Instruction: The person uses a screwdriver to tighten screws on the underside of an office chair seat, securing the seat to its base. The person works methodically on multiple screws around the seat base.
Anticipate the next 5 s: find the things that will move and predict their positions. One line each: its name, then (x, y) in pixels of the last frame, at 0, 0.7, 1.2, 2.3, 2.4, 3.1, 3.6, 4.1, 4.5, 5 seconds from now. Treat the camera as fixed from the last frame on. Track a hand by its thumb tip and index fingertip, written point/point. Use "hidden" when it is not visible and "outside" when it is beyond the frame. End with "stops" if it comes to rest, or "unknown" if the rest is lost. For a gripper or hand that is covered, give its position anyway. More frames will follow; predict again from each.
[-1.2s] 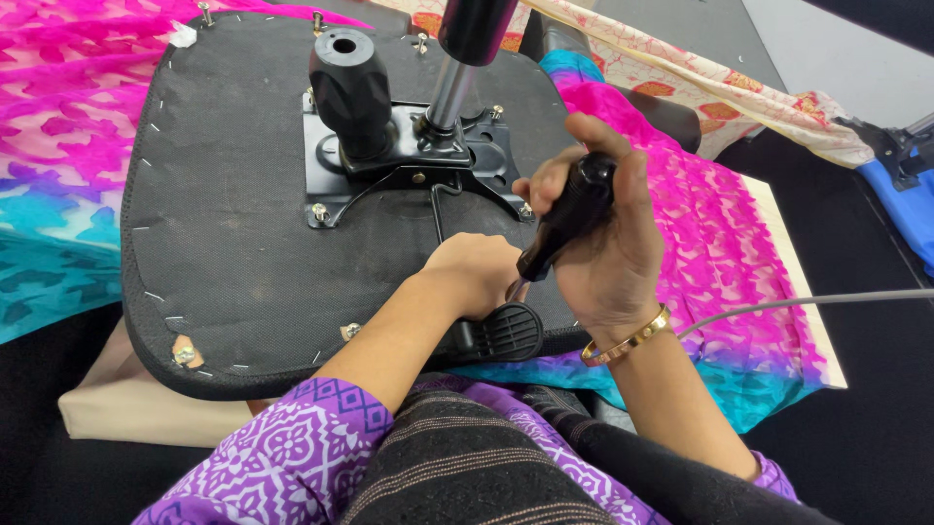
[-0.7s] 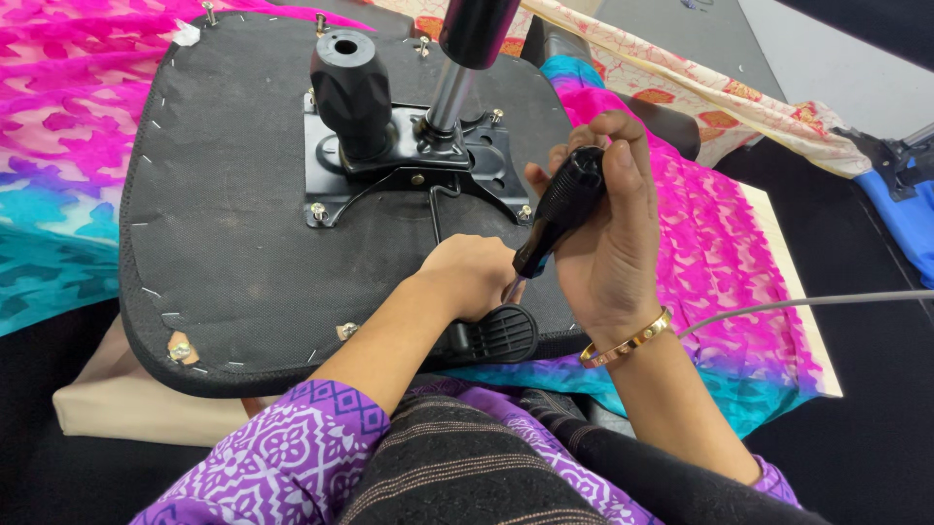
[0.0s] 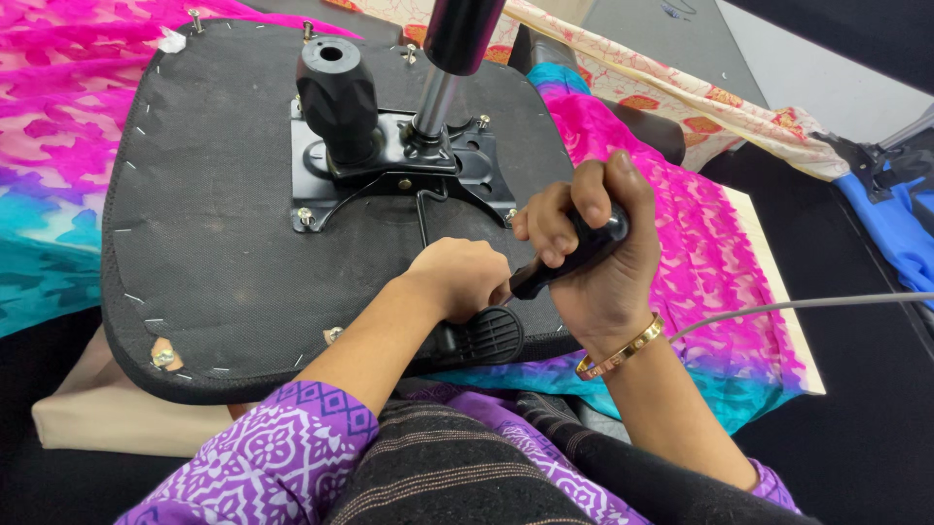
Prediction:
black-handled screwdriver: (549, 270) (565, 249) (633, 244) (512, 278) stops
left hand: (480, 302)/(491, 309) (482, 293)/(493, 300) (475, 299)/(484, 300) (488, 295)/(484, 288) (494, 280)/(489, 275) stops
right hand: (632, 161)/(602, 235) (624, 196)/(631, 165) (716, 204)/(724, 215) (513, 303)/(531, 279) (493, 324)/(504, 295) (488, 306)/(495, 296) (495, 320)/(497, 319) (495, 321)/(503, 321) (501, 322)/(506, 319) (490, 320)/(505, 327)

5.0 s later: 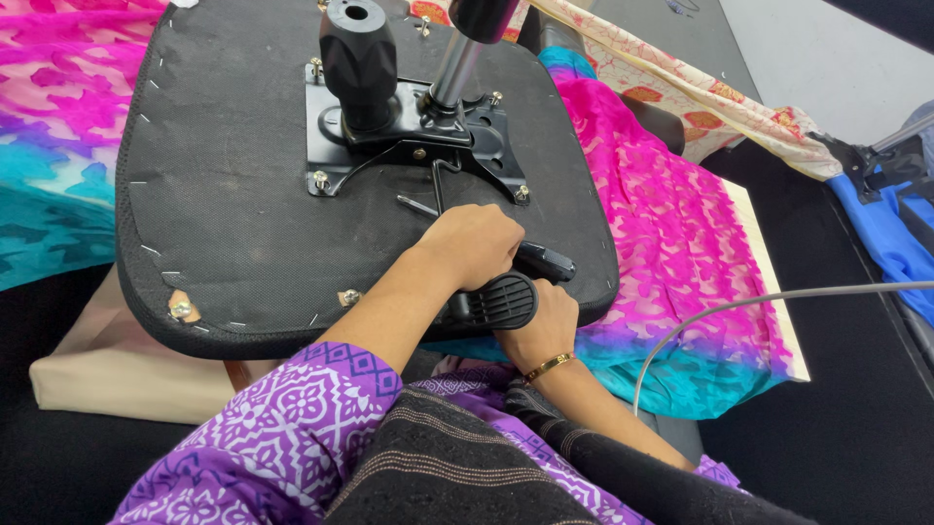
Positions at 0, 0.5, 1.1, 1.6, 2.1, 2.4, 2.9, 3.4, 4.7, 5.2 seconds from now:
right hand: (499, 302)/(513, 309) (492, 304)/(508, 308) (509, 311)/(516, 308) (500, 295)/(508, 296) (514, 299)/(509, 279) (498, 288)/(503, 281) (500, 304)/(502, 284) (502, 299)/(501, 285) (509, 290)/(508, 273) (505, 289)/(507, 277)

